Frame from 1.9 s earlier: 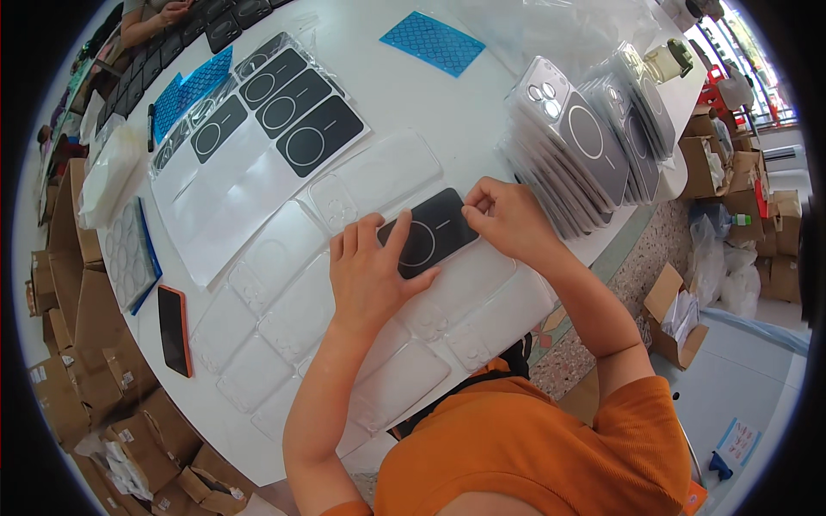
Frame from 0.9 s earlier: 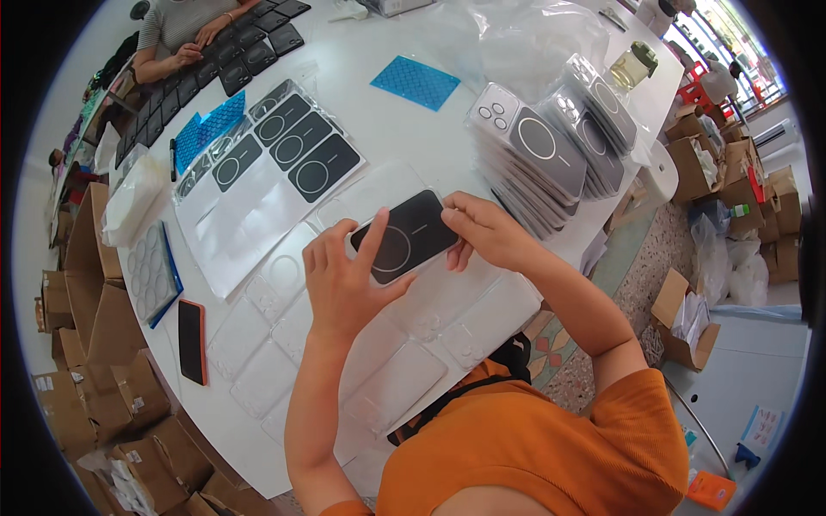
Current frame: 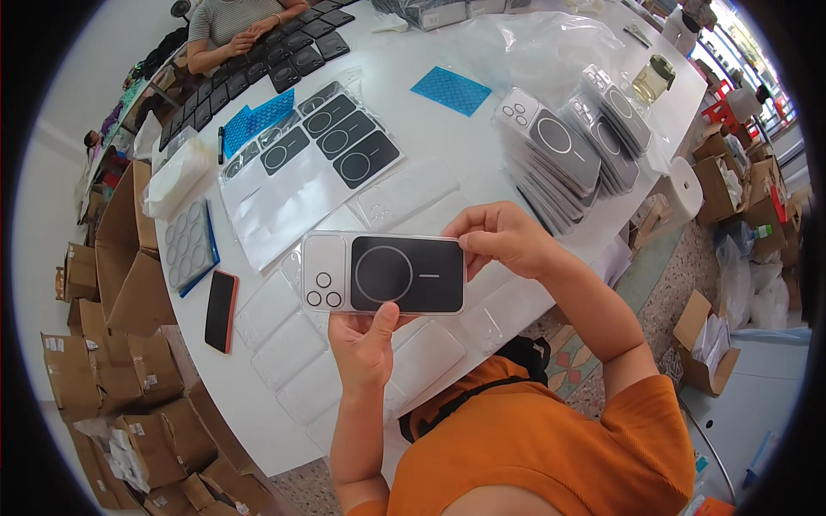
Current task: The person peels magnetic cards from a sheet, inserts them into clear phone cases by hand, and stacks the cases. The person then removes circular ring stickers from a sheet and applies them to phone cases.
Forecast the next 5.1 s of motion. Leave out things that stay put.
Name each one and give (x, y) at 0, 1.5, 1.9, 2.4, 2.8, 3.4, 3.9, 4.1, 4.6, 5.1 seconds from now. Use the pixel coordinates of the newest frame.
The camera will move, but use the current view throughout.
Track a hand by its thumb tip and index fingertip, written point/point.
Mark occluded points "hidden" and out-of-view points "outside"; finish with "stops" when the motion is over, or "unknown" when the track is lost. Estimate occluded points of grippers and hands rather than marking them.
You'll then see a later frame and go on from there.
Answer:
clear phone case with black magnetic card: (383, 273) (392, 288) (428, 309) (424, 315) (422, 297) (426, 306) (427, 304) (428, 315) (420, 292) (394, 284)
left hand: (389, 300)/(376, 273) (398, 317)/(382, 285) (423, 332)/(412, 297) (388, 314)/(401, 309) (394, 294)/(393, 291) (398, 305)/(397, 294) (398, 315)/(399, 300) (399, 324)/(399, 306) (419, 347)/(417, 316) (417, 347)/(400, 313)
right hand: (461, 236)/(444, 239) (451, 261)/(444, 270) (419, 276)/(424, 281) (426, 286)/(428, 288) (435, 275)/(433, 267) (440, 285)/(437, 274) (417, 303)/(420, 252) (435, 294)/(420, 263) (445, 270)/(419, 230) (448, 329)/(423, 261)

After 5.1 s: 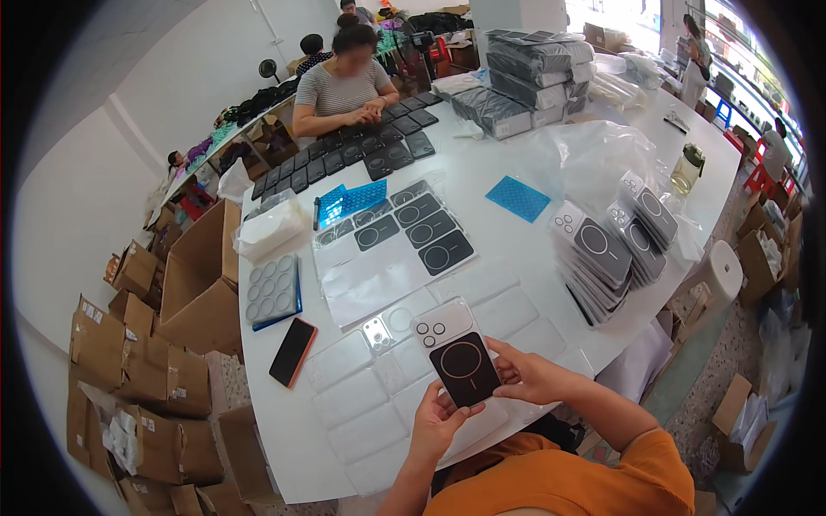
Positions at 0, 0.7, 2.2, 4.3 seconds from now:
clear phone case with black magnetic card: (458, 353) (583, 226) (604, 248) (604, 248)
left hand: (469, 405)/(460, 377) (496, 402)/(489, 363) (566, 189)/(563, 196) outside/(526, 438)
right hand: (498, 393)/(485, 336) (584, 278)/(602, 203) (635, 314)/(630, 304) (358, 366)/(326, 341)

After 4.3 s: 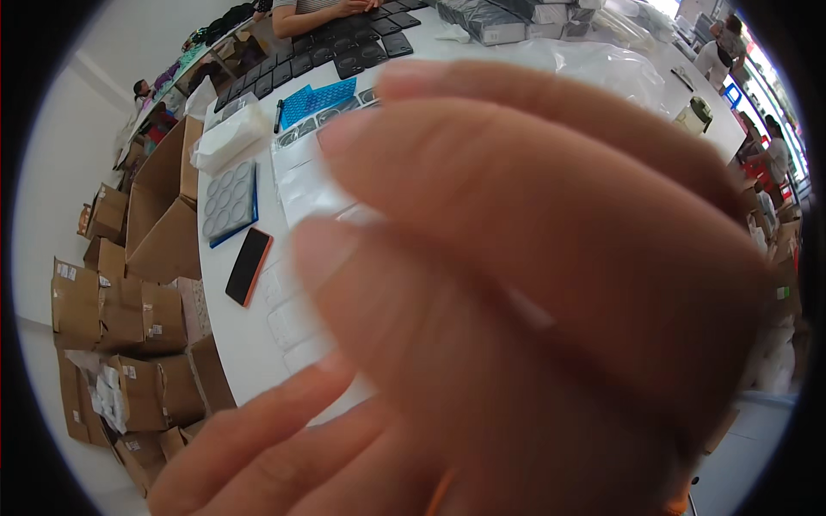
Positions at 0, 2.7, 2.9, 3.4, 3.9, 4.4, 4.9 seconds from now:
left hand: outside/(479, 410) (203, 452)/(165, 410) (261, 321)/(256, 300) (260, 295)/(264, 280) (265, 287)/(271, 274) (269, 285)/(276, 275) (214, 240)/(212, 240)
right hand: (262, 282)/(215, 250) (630, 330)/(667, 318) (482, 199)/(467, 167) (472, 186)/(469, 163) (472, 179)/(471, 167) (395, 253)/(376, 222) (425, 254)/(409, 226)

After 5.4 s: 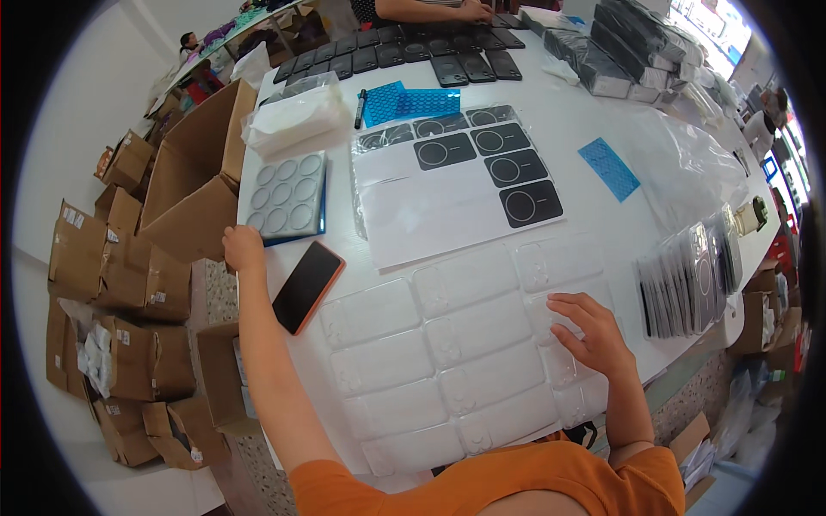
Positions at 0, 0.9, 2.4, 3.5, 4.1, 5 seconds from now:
clear sheet of ring stickers: (288, 196) (288, 196) (627, 298) (622, 295) (551, 333) (540, 407)
second clear ring sticker sheet: hidden hidden (530, 312) (248, 247) (286, 204) (286, 204)
left hand: (247, 227)/(242, 235) (251, 226)/(252, 228) (551, 357)/(552, 302) (228, 267)/(237, 244) (467, 301)/(457, 252) (543, 371)/(547, 363)
right hand: (557, 328)/(554, 304) (548, 331)/(547, 311) (593, 352)/(577, 353) (672, 345)/(665, 322) (632, 368)/(617, 356) (607, 310)/(608, 306)

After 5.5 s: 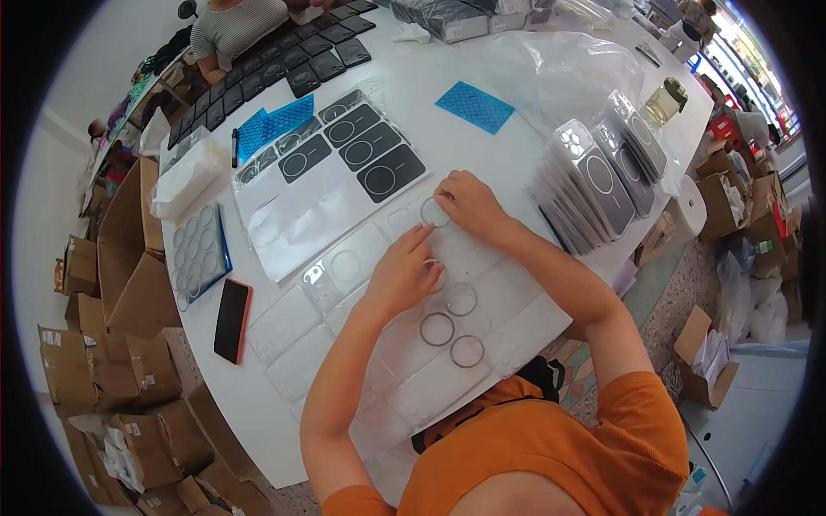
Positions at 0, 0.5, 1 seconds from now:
clear sheet of ring stickers: (443, 317) (433, 323) (438, 286)
left hand: (437, 268)/(427, 264) (436, 271)/(424, 268) (419, 279)/(414, 272)
right hand: (441, 198)/(441, 195) (456, 211)/(441, 202) (454, 223)/(445, 199)

